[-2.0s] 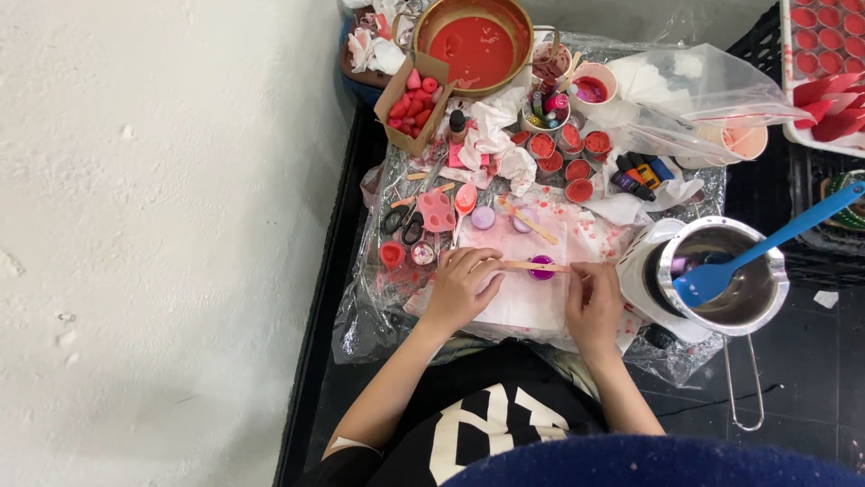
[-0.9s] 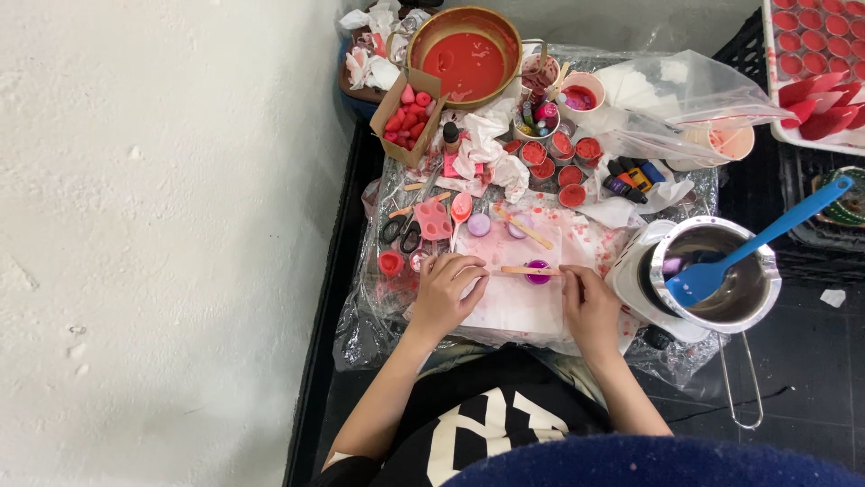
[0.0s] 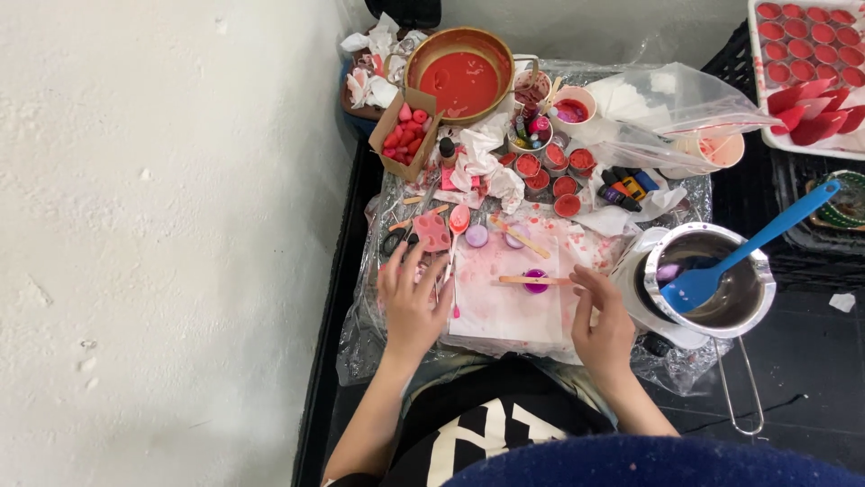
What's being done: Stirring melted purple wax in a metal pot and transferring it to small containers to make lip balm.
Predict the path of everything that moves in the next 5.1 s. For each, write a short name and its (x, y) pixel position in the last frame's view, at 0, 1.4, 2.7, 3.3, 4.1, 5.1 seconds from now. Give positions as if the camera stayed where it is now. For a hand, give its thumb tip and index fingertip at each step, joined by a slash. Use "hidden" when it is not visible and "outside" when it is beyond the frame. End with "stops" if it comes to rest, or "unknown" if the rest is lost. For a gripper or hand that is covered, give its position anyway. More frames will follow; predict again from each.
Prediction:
blue silicone spatula: (747, 249) (756, 310) (773, 318) stops
steel melting pot with wire handle: (708, 279) (708, 279) (690, 285) stops
small round container of lavender wax: (476, 235) (476, 235) (476, 235) (476, 235) (475, 243) (479, 258)
left hand: (452, 281)/(447, 259) (590, 295)/(589, 268) (690, 380)/(701, 394) (569, 391)/(578, 377) (476, 242)/(470, 233) (478, 272)/(478, 228)
right hand: (582, 291)/(588, 271) (785, 310)/(767, 305) (815, 317)/(795, 319) (810, 317)/(790, 325) (806, 317)/(786, 328) (808, 324)/(786, 331)

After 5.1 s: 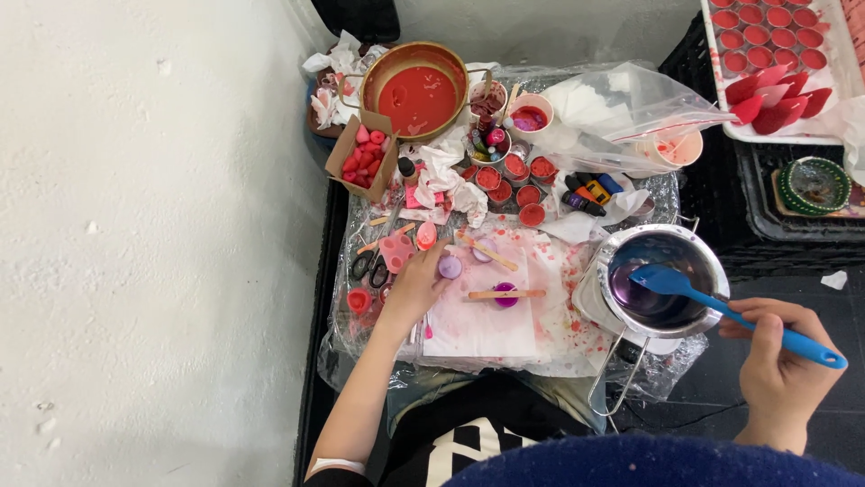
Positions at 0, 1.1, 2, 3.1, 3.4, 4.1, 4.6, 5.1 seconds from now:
blue silicone spatula: (731, 314) (724, 327) (603, 263) (499, 234) (541, 228) (562, 233) stops
steel melting pot with wire handle: (660, 280) (657, 283) (503, 234) (404, 241) (411, 241) (419, 243) stops
left hand: (450, 282)/(446, 239) (653, 376)/(674, 389) (471, 340)/(469, 347) (403, 309)/(405, 313) (409, 306)/(407, 313) (412, 307)/(402, 313) stops
right hand: (768, 314)/(749, 322) (764, 321)/(743, 328) (629, 274)/(626, 259) (539, 242)/(527, 233) (587, 242)/(575, 232) (612, 247)/(600, 237) stops

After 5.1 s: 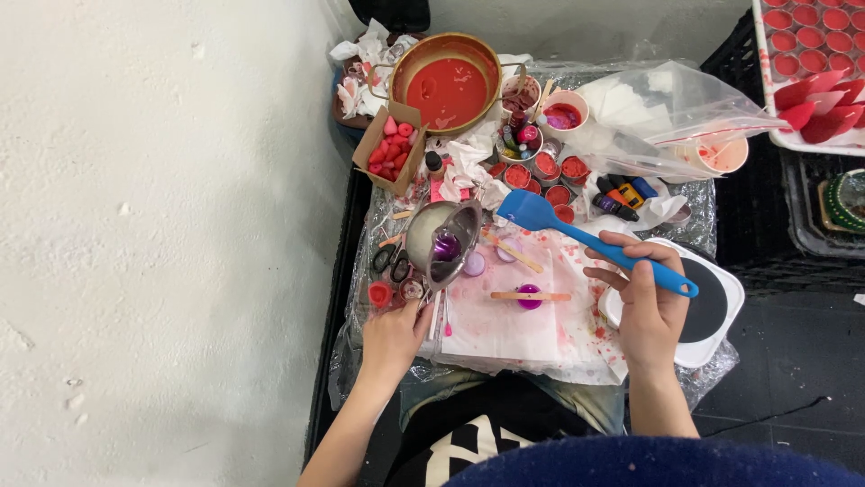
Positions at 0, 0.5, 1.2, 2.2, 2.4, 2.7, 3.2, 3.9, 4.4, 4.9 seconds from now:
blue silicone spatula: (595, 243) (594, 245) (595, 244) (597, 245) (596, 246) (599, 242) (685, 250) (800, 335) (773, 333) (771, 334)
steel melting pot with wire handle: (445, 242) (448, 245) (449, 244) (452, 241) (446, 240) (431, 240) (474, 205) (705, 301) stops
left hand: (431, 306)/(417, 312) (432, 308)/(419, 314) (432, 311)/(419, 314) (433, 305)/(419, 309) (432, 306)/(420, 306) (427, 310)/(424, 314) (450, 294)/(452, 304) (647, 367)/(628, 363) (611, 376)/(603, 327) (466, 302)/(441, 277)
right hand: (642, 261)/(629, 250) (643, 261)/(630, 251) (644, 262)/(630, 252) (644, 263)/(630, 252) (643, 262)/(629, 252) (651, 264)/(639, 252) (768, 290)/(741, 279) outside (846, 347)/(837, 345) (846, 354)/(838, 354)

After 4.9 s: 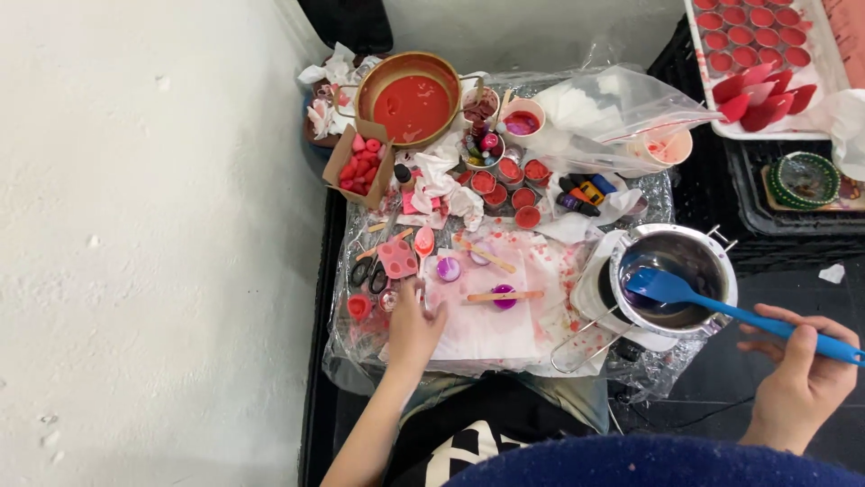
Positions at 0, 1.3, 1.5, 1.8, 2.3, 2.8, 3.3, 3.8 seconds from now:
left hand: (446, 307)/(420, 283) (457, 281)/(425, 249) stops
right hand: (807, 327)/(799, 328) (806, 333)/(793, 328) (804, 333)/(788, 331) (803, 333)/(791, 328) (805, 334)/(788, 327) stops

